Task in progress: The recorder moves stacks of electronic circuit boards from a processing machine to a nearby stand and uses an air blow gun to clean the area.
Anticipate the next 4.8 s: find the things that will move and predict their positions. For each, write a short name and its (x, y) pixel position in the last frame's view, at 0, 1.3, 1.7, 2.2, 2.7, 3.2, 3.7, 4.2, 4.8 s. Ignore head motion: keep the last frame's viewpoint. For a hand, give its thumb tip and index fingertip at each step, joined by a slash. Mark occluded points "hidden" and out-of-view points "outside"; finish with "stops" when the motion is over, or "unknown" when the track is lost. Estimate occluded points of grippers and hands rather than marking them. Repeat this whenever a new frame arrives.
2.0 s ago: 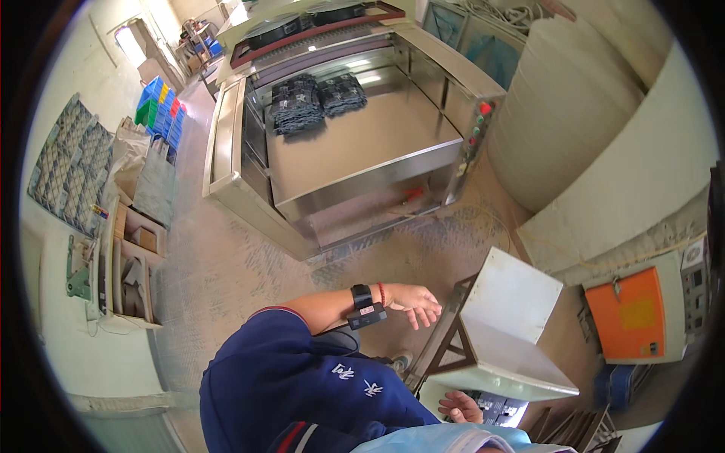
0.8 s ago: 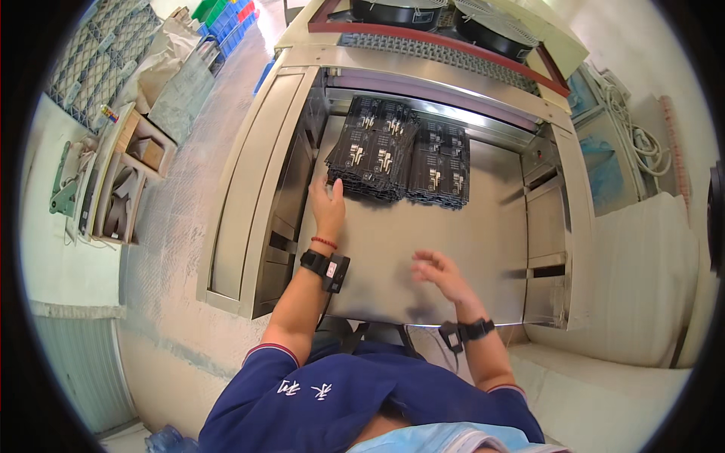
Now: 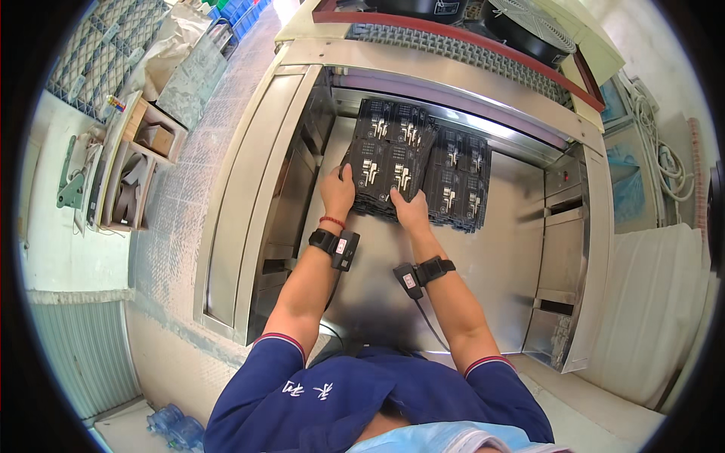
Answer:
thick stack of black circuit boards: (387, 156) (380, 199) (377, 200) (382, 200) (385, 206) (426, 263) (430, 320) stops
left hand: (347, 164)/(345, 169) (355, 231)/(358, 223) (363, 234)/(355, 225) (362, 236)/(356, 225) (360, 240)/(356, 229) (387, 277)/(380, 240) (382, 323)/(393, 283) (397, 333)/(389, 268) (396, 325)/(391, 275)
right hand: (392, 191)/(418, 189) (420, 192)/(430, 170) (381, 151)/(401, 141) (378, 144)/(404, 148) (390, 162)/(410, 159) (462, 273)/(474, 246) (460, 331)/(481, 312) (449, 358)/(491, 308) (454, 335)/(475, 305)

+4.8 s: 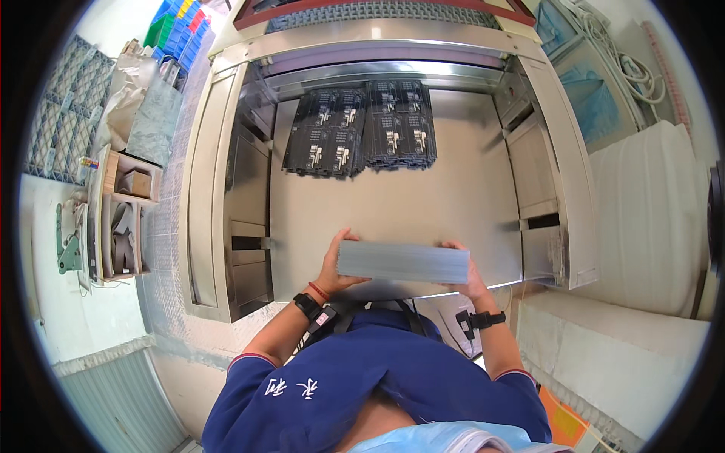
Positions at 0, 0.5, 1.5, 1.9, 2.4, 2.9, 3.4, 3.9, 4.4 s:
thick stack of black circuit boards: (403, 263) (409, 248) (349, 431) outside outside outside outside hidden hidden
left hand: (369, 280)/(350, 230) (373, 253)/(358, 224) (354, 410)/(357, 400) outside/(378, 444) outside outside/(409, 448) (401, 446)/(395, 440) (420, 399)/(416, 398) (405, 295)/(409, 298)
right hand: (437, 279)/(449, 243) (437, 287)/(440, 260) outside/(355, 446) outside outside outside outside outside/(390, 447) (411, 402)/(409, 385)

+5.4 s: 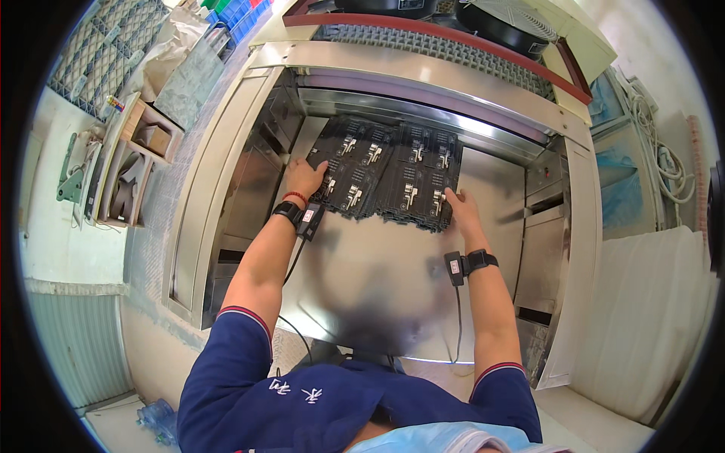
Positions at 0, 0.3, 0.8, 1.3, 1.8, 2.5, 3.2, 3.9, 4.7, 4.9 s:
stack of black circuit boards: (420, 177) (424, 176) (420, 212) (411, 241) (397, 265) (415, 340) (412, 319) (396, 327) (382, 371) (365, 395)
stack of black circuit boards: (350, 165) (357, 168) (358, 187) (366, 198) stops
left hand: (325, 162)/(301, 158) (341, 166)/(314, 166) (339, 185)/(313, 175) (329, 233)/(309, 217) (364, 283)/(351, 263) (397, 316)/(394, 282) (376, 313)/(380, 279) (368, 323)/(377, 264) (385, 337)/(380, 322) (375, 364)/(374, 351)
right hand: (445, 190)/(458, 190) (435, 191)/(454, 191) (419, 245)/(439, 238) (447, 221)/(465, 206) (434, 251)/(452, 239) (425, 363)/(432, 354) (412, 350)/(434, 334) (407, 355)/(452, 323) (386, 399)/(396, 386) (364, 418)/(375, 408)

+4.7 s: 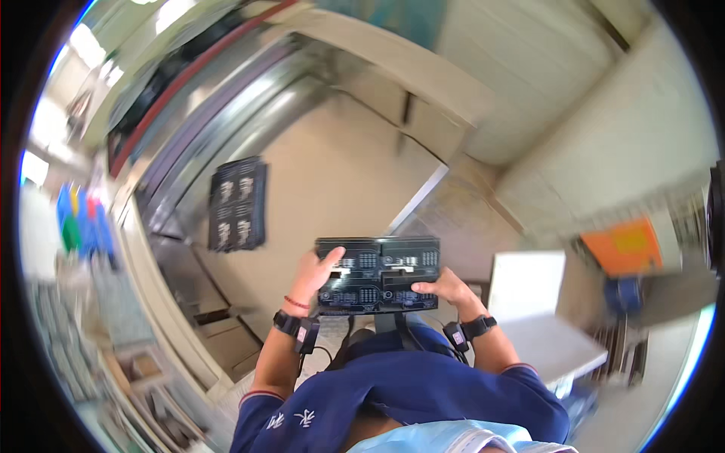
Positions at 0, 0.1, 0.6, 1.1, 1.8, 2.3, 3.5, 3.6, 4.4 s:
stack of black circuit boards: (377, 274) (397, 305) (480, 381) (554, 406) (561, 374) (558, 401) hidden hidden hidden
stack of black circuit boards: (238, 205) (238, 205) (238, 205) (238, 205) (238, 205) (238, 205) (223, 217) (226, 215) (239, 210)
left hand: (342, 250)/(337, 252) (363, 275)/(360, 272) (470, 350)/(454, 349) (539, 403)/(537, 400) (546, 378)/(538, 379) (525, 392)/(516, 390) (229, 198)/(217, 206) (223, 198)/(210, 208) (229, 194)/(210, 207)
right hand: (413, 288)/(414, 276) (429, 323)/(432, 309) (513, 392)/(503, 390) (578, 403)/(567, 406) (586, 364)/(584, 368) (571, 404)/(561, 404) (465, 294)/(455, 291) (458, 275)/(450, 273) (435, 264)/(435, 265)

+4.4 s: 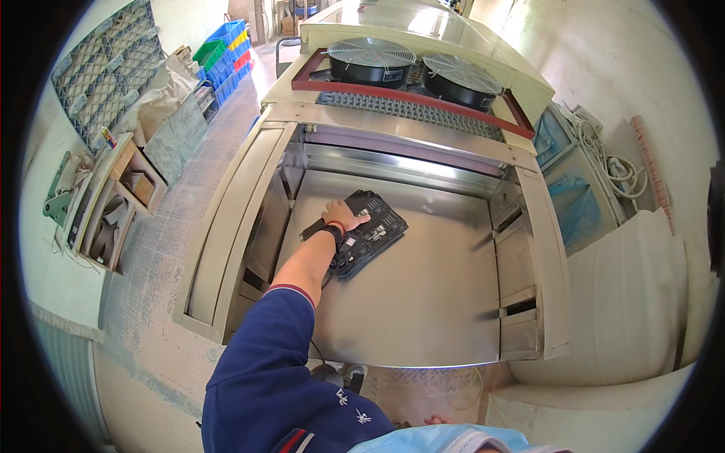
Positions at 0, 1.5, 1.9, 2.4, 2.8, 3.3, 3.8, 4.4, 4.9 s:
stack of black circuit boards: (357, 233) (402, 351) (400, 350) (417, 329) (398, 339) (398, 340) (396, 347) (395, 403) (389, 422)
left hand: (367, 218)/(341, 204) (410, 310)/(404, 288) (405, 309)/(394, 303) (401, 303)/(397, 282) (381, 325)/(382, 285) (384, 332)/(390, 293) (402, 321)/(394, 305) (407, 377)/(409, 372) (412, 400)/(414, 399)
right hand: (435, 410)/(431, 409) (416, 383)/(418, 373) (416, 384)/(420, 371) (428, 365)/(439, 353) (415, 369)/(434, 353) (410, 368)/(438, 351) (407, 388)/(420, 380) (396, 448)/(405, 444) outside

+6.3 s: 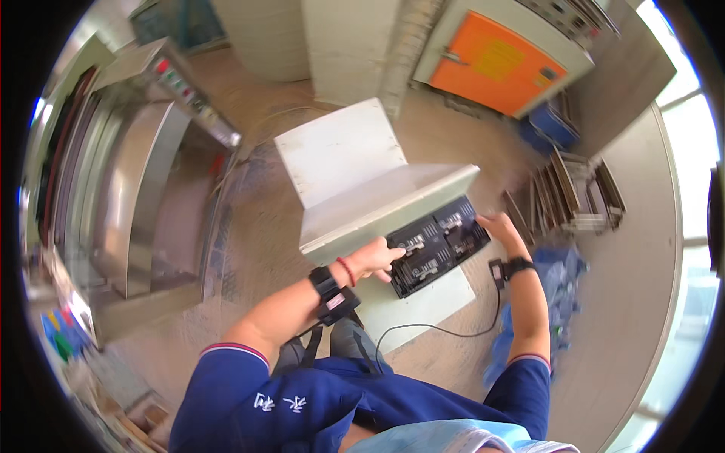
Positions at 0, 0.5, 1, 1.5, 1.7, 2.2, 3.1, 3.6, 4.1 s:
stack of black circuit boards: (436, 245) (447, 253) (435, 300) (435, 300) (435, 300) (435, 300) (435, 300) hidden hidden
left hand: (405, 255)/(398, 255) (350, 308)/(352, 307) (263, 345)/(268, 341) (128, 363)/(120, 365) (107, 351)/(102, 355) (113, 355)/(108, 360) (113, 366)/(116, 378) (122, 380)/(126, 392) (126, 385)/(129, 395)
right hand: (481, 226)/(484, 225) (485, 219)/(485, 222) (511, 257)/(507, 263) (424, 294)/(419, 294) (356, 281)/(356, 281) (201, 211)/(210, 214) (141, 126)/(149, 115) (175, 111)/(190, 102) (188, 109)/(204, 100)

